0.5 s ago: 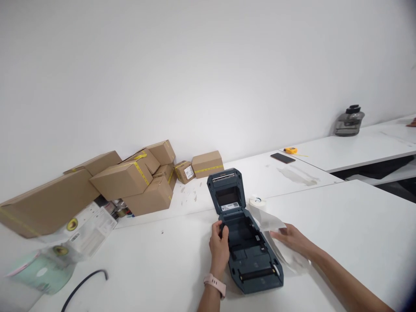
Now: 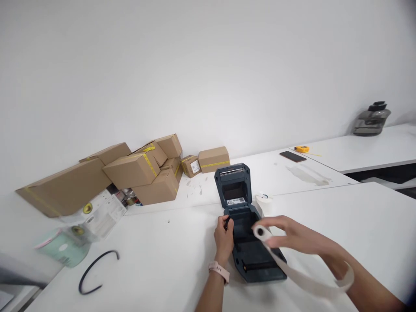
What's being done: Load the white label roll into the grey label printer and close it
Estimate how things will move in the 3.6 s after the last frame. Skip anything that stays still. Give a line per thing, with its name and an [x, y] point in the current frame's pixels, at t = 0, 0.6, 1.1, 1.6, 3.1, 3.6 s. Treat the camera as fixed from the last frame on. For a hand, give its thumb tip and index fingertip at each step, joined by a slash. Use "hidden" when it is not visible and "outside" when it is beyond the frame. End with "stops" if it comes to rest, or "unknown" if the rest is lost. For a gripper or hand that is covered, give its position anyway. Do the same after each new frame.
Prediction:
small white paper roll with black core: [263, 232] [252, 229] [247, 227] [252, 235] hidden hidden
left hand: [230, 220]/[230, 218] [234, 220]/[234, 218] [235, 221]/[234, 217] [259, 259]/[256, 241] [268, 297]/[279, 296] [239, 257]/[223, 246]

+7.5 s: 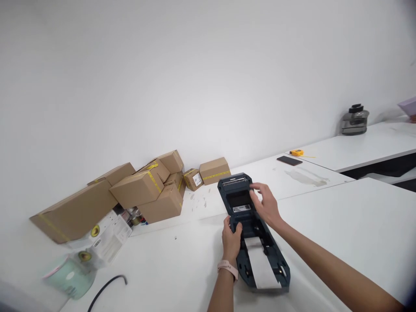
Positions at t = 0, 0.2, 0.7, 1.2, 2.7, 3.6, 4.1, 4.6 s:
small white paper roll with black core: [253, 243] [253, 243] [254, 241] [253, 233] [286, 233] stops
large white label roll: [267, 207] [267, 207] [267, 207] [267, 207] [250, 225] [251, 236] [250, 235] hidden
left hand: [239, 222]/[231, 216] [242, 224]/[232, 214] [239, 224]/[231, 214] [236, 223]/[231, 215] [235, 223]/[232, 218] [236, 225]/[239, 222] [235, 226]/[236, 219] [222, 231]/[229, 230]
right hand: [252, 190]/[250, 186] [253, 207]/[249, 209] [253, 242]/[254, 244] [259, 237]/[250, 231] [264, 238]/[248, 223] [252, 249]/[239, 228] [244, 167]/[239, 167] [270, 227]/[259, 225]

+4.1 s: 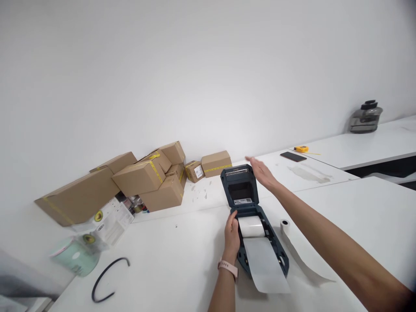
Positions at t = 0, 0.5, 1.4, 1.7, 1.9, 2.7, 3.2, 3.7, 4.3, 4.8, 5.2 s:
left hand: [236, 217]/[237, 211] [223, 222]/[229, 220] [239, 232]/[237, 225] [240, 234]/[235, 229] [239, 235]/[233, 231] [258, 284]/[266, 296] [276, 272]/[282, 290] [243, 266]/[245, 262] [243, 255]/[231, 244] [232, 233]/[224, 223] [237, 222]/[236, 215]
right hand: [250, 159]/[244, 159] [274, 220]/[262, 217] [279, 247]/[275, 236] [280, 246]/[276, 235] [280, 244]/[275, 233] [286, 263]/[269, 245] [280, 257]/[267, 246] [261, 251]/[257, 244] [283, 256]/[273, 235] unknown

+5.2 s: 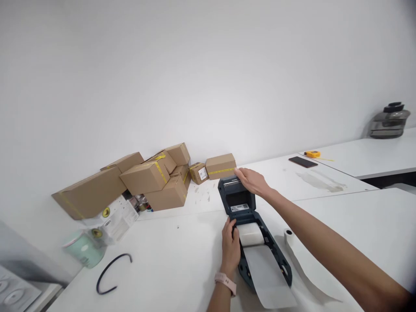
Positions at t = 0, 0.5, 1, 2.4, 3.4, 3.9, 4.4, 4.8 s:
small white paper roll with black core: [289, 237] [289, 237] [289, 237] [289, 237] [279, 240] [252, 234] stops
large white label roll: [250, 234] [250, 234] [250, 234] [273, 207] stops
left hand: [237, 229]/[237, 221] [236, 226]/[235, 221] [233, 226]/[227, 218] [233, 224]/[226, 220] [234, 225]/[228, 220] [234, 226]/[228, 220] [239, 226]/[229, 218] [238, 243]/[240, 226]
right hand: [235, 170]/[237, 180] [246, 200]/[243, 204] [251, 247]/[241, 228] [270, 209]/[272, 199] [280, 245]/[271, 238] [258, 237]/[249, 233] [253, 243]/[250, 239] [254, 242]/[249, 237]

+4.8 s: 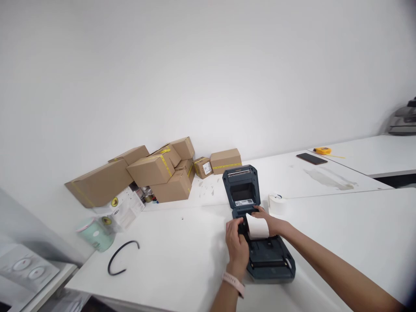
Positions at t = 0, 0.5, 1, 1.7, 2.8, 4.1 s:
small white paper roll with black core: [256, 227] [257, 234] [256, 236] hidden hidden hidden
left hand: [241, 235]/[243, 219] [268, 272]/[277, 275] [266, 279]/[278, 283] [270, 294]/[279, 293] [251, 246]/[239, 238] [277, 280]/[284, 301]
right hand: [257, 235]/[252, 230] [255, 239]/[253, 238] [243, 166]/[240, 162] [278, 247]/[276, 230] [280, 254]/[282, 245] [271, 257]/[260, 245]

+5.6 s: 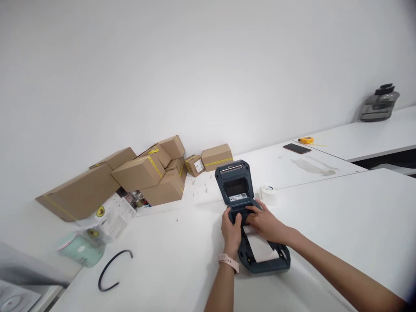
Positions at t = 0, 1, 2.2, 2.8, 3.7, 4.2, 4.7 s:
grey label printer: [252, 225] [252, 226] [252, 227] [251, 226] [253, 224] [257, 231] [255, 233]
small white paper roll with black core: [252, 230] [291, 217] hidden hidden [288, 215] stops
large white label roll: [268, 194] [268, 194] hidden [248, 223] [250, 224] hidden hidden
right hand: [251, 222]/[246, 228] [292, 215]/[287, 212] unknown

